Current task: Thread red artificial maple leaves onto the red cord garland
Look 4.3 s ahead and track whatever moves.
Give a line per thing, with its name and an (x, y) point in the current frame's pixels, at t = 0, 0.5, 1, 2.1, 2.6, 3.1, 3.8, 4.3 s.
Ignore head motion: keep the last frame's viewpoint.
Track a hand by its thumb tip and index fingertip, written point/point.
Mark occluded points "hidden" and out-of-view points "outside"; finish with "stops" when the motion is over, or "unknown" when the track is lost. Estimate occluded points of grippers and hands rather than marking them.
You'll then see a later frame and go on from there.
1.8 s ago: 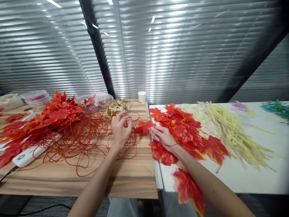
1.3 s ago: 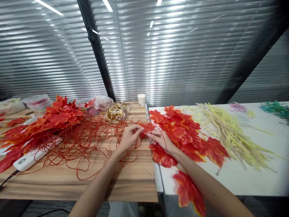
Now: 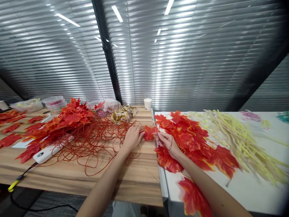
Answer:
tangled red cord: (100, 139) (103, 140) (106, 140) (104, 142) (105, 143) (105, 144) (104, 148) (101, 144)
strand of red-orange maple leaves: hidden hidden (75, 113) (68, 113) hidden hidden (119, 114) (142, 121)
left hand: (144, 133)/(144, 127) (122, 117)/(123, 111) (71, 127)/(76, 122) (51, 100)/(56, 105) unknown
right hand: (159, 134)/(154, 137) (158, 135)/(155, 140) (159, 135)/(155, 139) (158, 137)/(153, 138) (158, 137)/(156, 143) (158, 136)/(155, 141) (157, 136)/(156, 144) (160, 132)/(157, 137)

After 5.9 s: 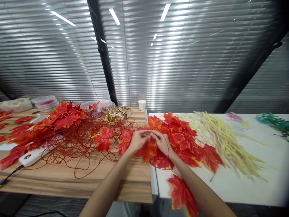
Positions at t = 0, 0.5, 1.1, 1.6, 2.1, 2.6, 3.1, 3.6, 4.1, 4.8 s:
left hand: (152, 137)/(153, 132) (149, 133)/(148, 128) stops
right hand: (152, 134)/(148, 132) (152, 134)/(150, 138) (151, 135)/(149, 135) stops

